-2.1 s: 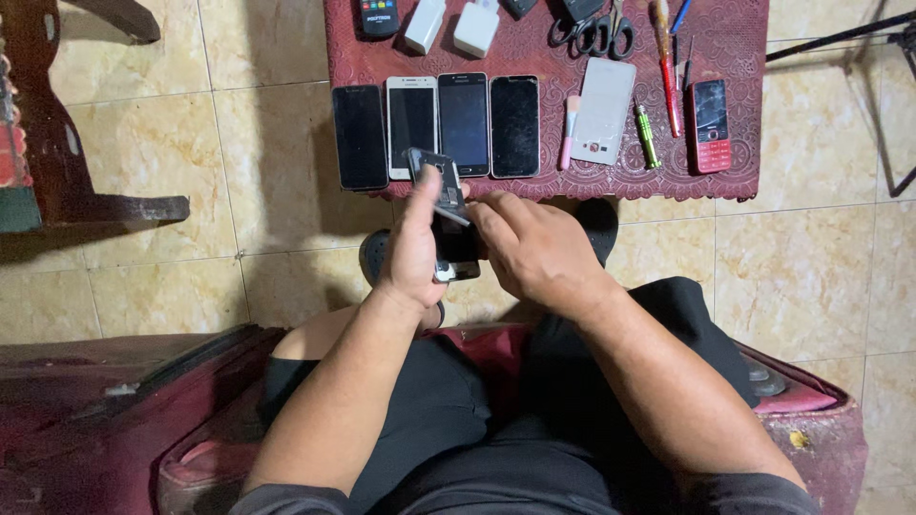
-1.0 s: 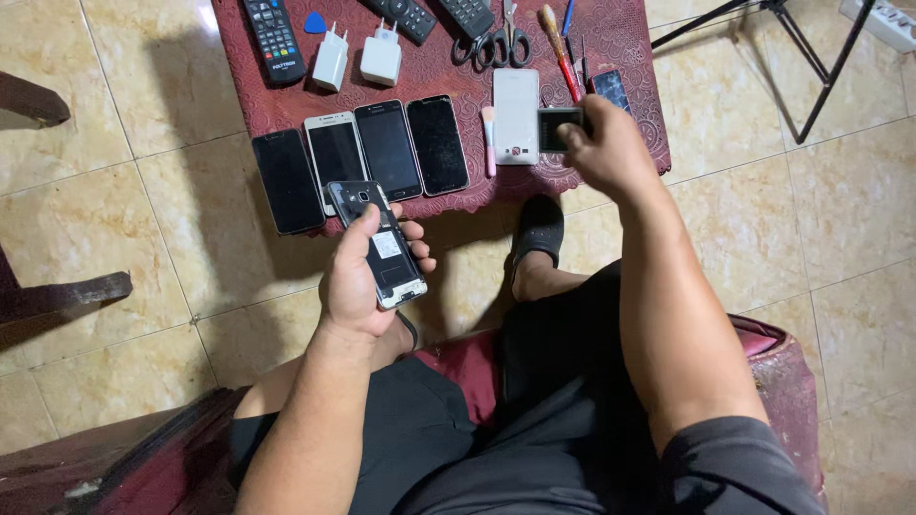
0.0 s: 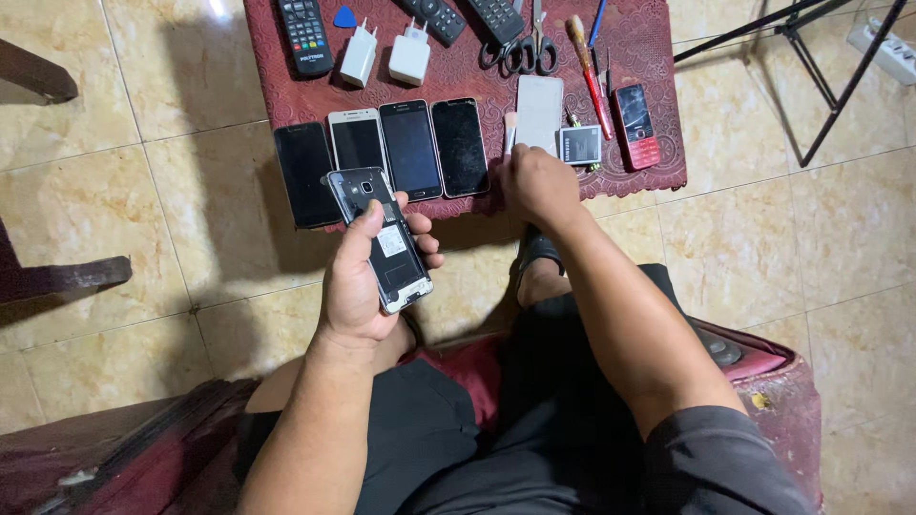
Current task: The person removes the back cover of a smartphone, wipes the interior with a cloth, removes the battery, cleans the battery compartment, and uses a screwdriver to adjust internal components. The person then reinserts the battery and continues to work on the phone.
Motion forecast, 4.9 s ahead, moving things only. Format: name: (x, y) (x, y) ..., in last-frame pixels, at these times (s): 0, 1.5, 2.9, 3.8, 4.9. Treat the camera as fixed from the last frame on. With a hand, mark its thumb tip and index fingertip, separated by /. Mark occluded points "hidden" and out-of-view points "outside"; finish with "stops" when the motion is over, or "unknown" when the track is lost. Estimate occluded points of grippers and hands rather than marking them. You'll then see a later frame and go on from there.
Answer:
small pink brush: (510, 140) (410, 216) (426, 262) (422, 273) (403, 260)
left hand: (369, 207)/(402, 199) (351, 207)/(413, 192) (360, 219)/(410, 188) (315, 196)/(392, 179) (333, 200)/(404, 189)
right hand: (503, 162)/(521, 163) (429, 233)/(425, 217) (436, 266)/(432, 253) (433, 266)/(431, 258) (431, 281)/(397, 257)

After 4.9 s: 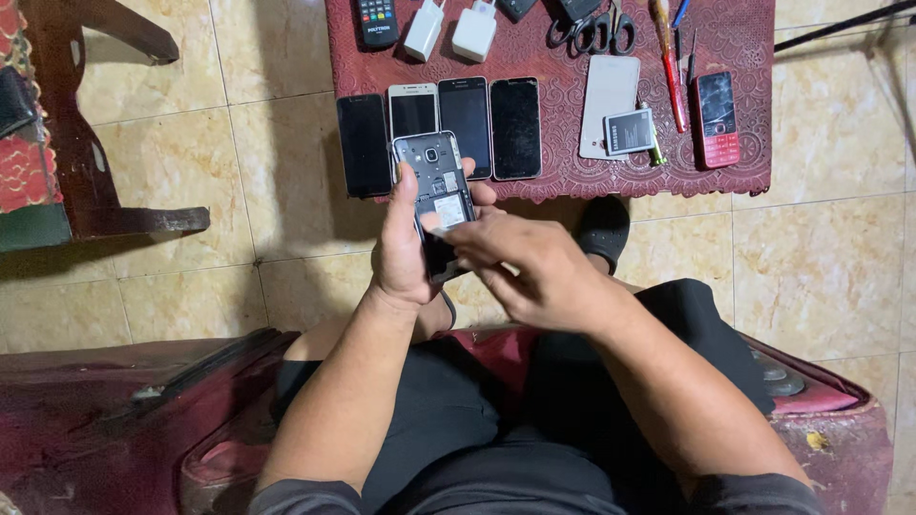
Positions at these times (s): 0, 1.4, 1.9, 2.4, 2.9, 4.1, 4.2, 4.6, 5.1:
smartphone with back cover removed: (437, 206) (457, 221) (462, 226) stops
small pink brush: (458, 236) (502, 183) (537, 174) (510, 213) (543, 195) (535, 188) (534, 193) (515, 213) (508, 221)
left hand: (396, 172)/(466, 168) (414, 179)/(495, 196) (423, 186)/(496, 187) (433, 192)/(507, 193) (407, 198)/(494, 196) (418, 188)/(501, 190) (418, 187)/(499, 194) (418, 186)/(502, 196) (424, 193)/(501, 198)
right hand: (483, 263)/(451, 235) (507, 199)/(502, 179) (545, 175)/(544, 173) (519, 210)/(516, 210) (555, 196)/(553, 189) (542, 194)/(543, 181) (539, 199)/(540, 185) (517, 221)/(518, 210) (508, 227)/(509, 219)

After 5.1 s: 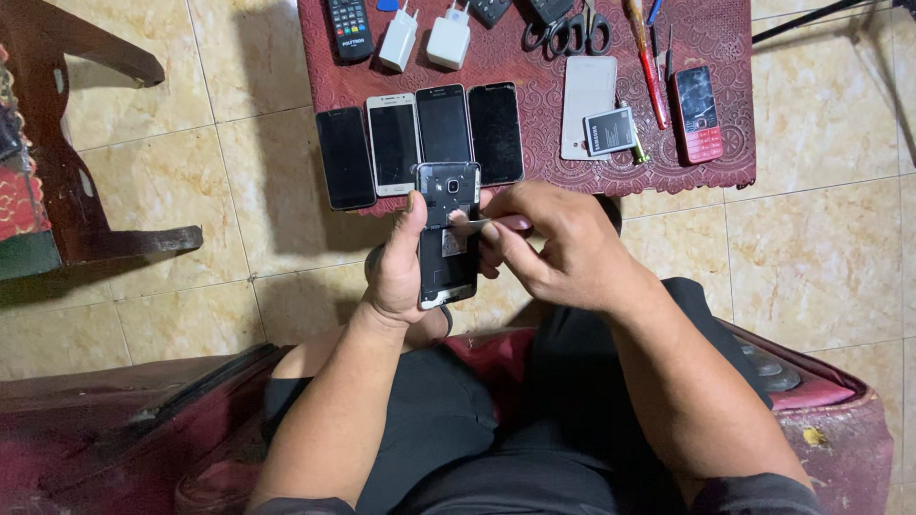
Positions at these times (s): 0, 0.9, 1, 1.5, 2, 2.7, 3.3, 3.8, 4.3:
small pink brush: (490, 223) (486, 228) (487, 228) (486, 228) (487, 226) (536, 171) (482, 231) (529, 190) (463, 250)
left hand: (407, 198)/(486, 199) (427, 195)/(481, 201) (427, 198)/(480, 203) (435, 198)/(480, 199) (435, 195)/(487, 203) (430, 203)/(497, 213) (427, 198)/(498, 206) (411, 209)/(481, 198) (417, 197)/(479, 198)
right hand: (490, 230)/(491, 222) (475, 242)/(481, 222) (477, 241)/(478, 222) (479, 245)/(476, 223) (479, 237)/(488, 219) (529, 175)/(531, 159) (484, 228)/(483, 220) (521, 200)/(522, 195) (466, 257)/(462, 238)

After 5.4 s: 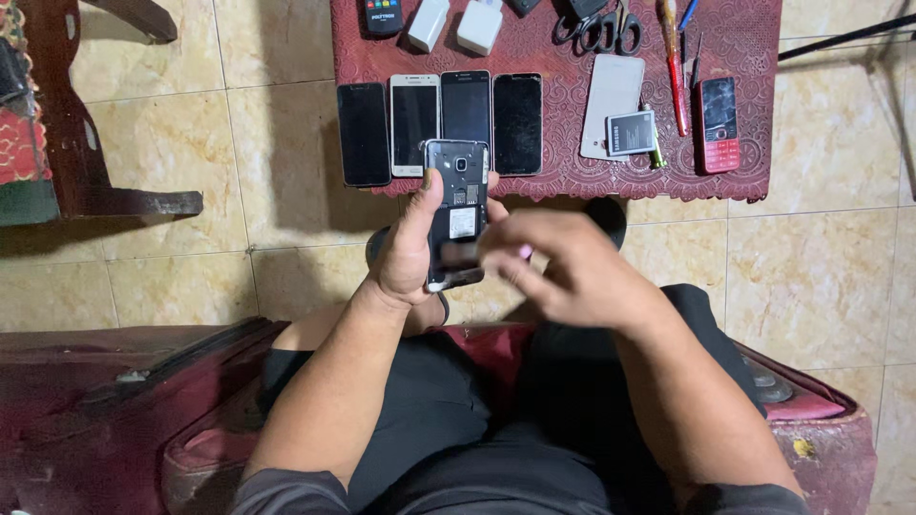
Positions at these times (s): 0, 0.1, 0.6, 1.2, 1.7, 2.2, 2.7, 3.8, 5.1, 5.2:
smartphone with back cover removed: (457, 215) (459, 216) (456, 212) (451, 214) (451, 211) (461, 215) (466, 221) (481, 212) (466, 220) (466, 221)
small pink brush: (487, 253) (487, 236) (477, 265) (501, 232) (543, 198) (540, 203) (573, 167) (567, 174) (525, 194) (519, 200)
left hand: (427, 173)/(489, 178) (432, 177)/(490, 180) (431, 177)/(488, 183) (428, 172)/(485, 173) (420, 169)/(488, 177) (461, 193)/(489, 187) (465, 201)/(493, 203) (497, 231)/(500, 219) (453, 184)/(487, 185) (448, 180)/(484, 185)
right hand: (488, 262)/(478, 245) (486, 252)/(481, 229) (485, 272)/(476, 258) (503, 243)/(503, 222) (537, 202)/(530, 190) (543, 206)/(536, 199) (573, 181)/(563, 169) (564, 178)/(560, 169) (526, 206)/(527, 184) (517, 215)/(518, 193)

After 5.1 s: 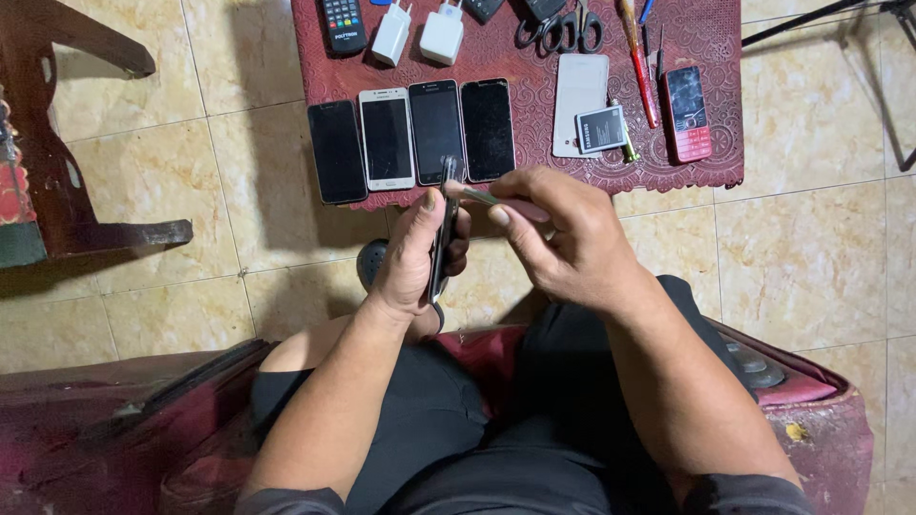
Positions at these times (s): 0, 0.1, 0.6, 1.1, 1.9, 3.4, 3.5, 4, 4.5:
smartphone with back cover removed: (445, 229) (445, 230) (452, 232) (450, 231) (434, 220) (433, 220) (432, 220) (407, 252) (467, 356)
small pink brush: (495, 202) (490, 208) (483, 244) (484, 293) (455, 277) (446, 242) (452, 222) (501, 268) (574, 330)
left hand: (428, 195)/(464, 193) (424, 191)/(462, 193) (438, 199)/(459, 208) (437, 198)/(455, 204) (396, 186)/(459, 186) (404, 185)/(462, 182) (406, 188)/(459, 180) (385, 204)/(441, 182) (480, 350)/(518, 332)
right hand: (497, 213)/(496, 192) (489, 223)/(488, 201) (481, 255)/(474, 241) (489, 293)/(478, 280) (460, 288)/(453, 271) (463, 258)/(452, 236) (474, 241)/(466, 226) (535, 277)/(518, 255) (594, 394)/(584, 366)

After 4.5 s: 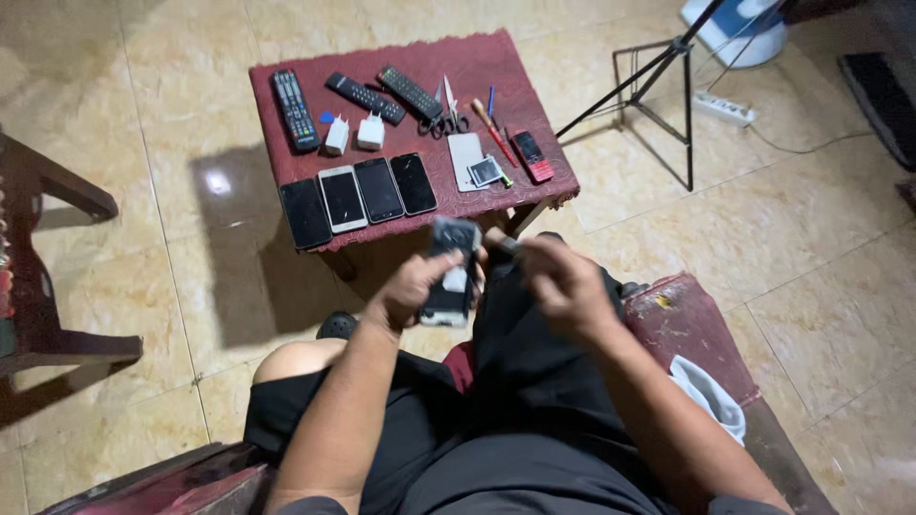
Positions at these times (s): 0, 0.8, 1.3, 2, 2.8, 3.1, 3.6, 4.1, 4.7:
smartphone with back cover removed: (449, 272) (420, 255) (366, 279) (403, 240) (425, 224) (427, 218) (424, 202) stops
phone battery: (485, 172) (485, 172) (485, 172) (485, 172) (526, 158) (517, 161) (522, 162) (485, 198) (434, 248)
small pink brush: (512, 246) (737, 370) (716, 321) (575, 219) (511, 211) stops
left hand: (458, 255)/(480, 256) (420, 246)/(434, 252) (377, 258)/(396, 259) (416, 228)/(421, 221) (425, 207)/(422, 198) (424, 204)/(420, 187) (426, 196)/(417, 175) (479, 235)/(492, 232) (422, 228)/(458, 230)
right hand: (531, 277)/(520, 258) (768, 418)/(756, 397) (743, 348)/(744, 333) (600, 229)/(591, 212) (546, 180)/(532, 161) (541, 184)/(525, 162) (530, 184)/(534, 176) (485, 245)/(486, 234) outside/(675, 470)

